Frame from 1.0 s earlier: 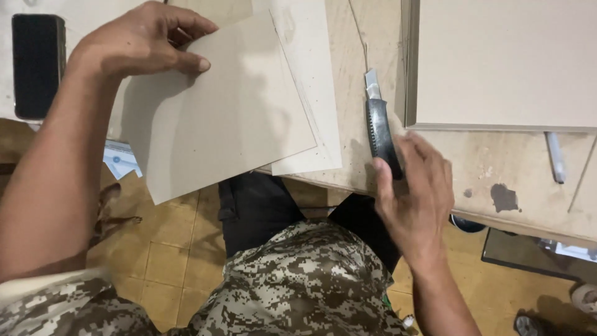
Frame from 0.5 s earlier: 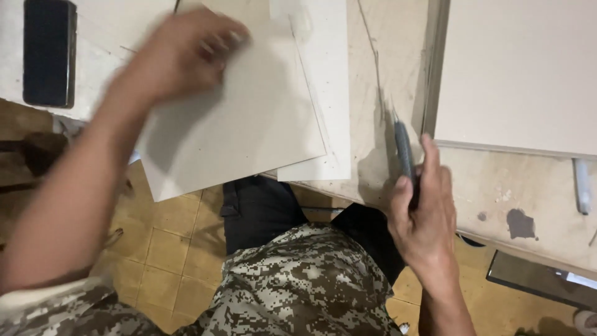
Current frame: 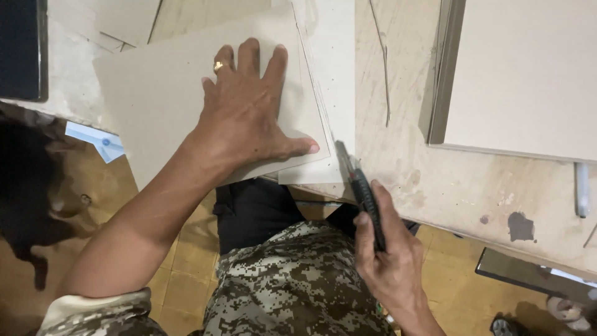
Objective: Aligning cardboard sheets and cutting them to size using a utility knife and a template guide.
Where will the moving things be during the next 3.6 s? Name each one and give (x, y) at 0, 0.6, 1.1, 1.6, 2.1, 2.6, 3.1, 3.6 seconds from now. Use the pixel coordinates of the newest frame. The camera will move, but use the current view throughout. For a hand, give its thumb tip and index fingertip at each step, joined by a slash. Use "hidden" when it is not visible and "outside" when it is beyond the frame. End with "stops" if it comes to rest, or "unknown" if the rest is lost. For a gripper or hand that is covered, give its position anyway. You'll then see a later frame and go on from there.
black utility knife: (362, 193) (344, 187) (344, 192) (359, 192) (343, 182) (348, 193) (363, 188) (362, 107)
left hand: (315, 151)/(281, 56) (316, 153)/(280, 49) (314, 152)/(281, 51) (316, 152)/(283, 55) (315, 150)/(282, 54) (316, 151)/(281, 57) (316, 150)/(280, 59) (305, 137)/(285, 42)
right hand: (367, 221)/(376, 188) (347, 218)/(355, 182) (350, 234)/(353, 191) (363, 224)/(370, 189) (348, 217)/(354, 176) (352, 237)/(356, 192) (365, 220)/(375, 187) (362, 142)/(374, 100)

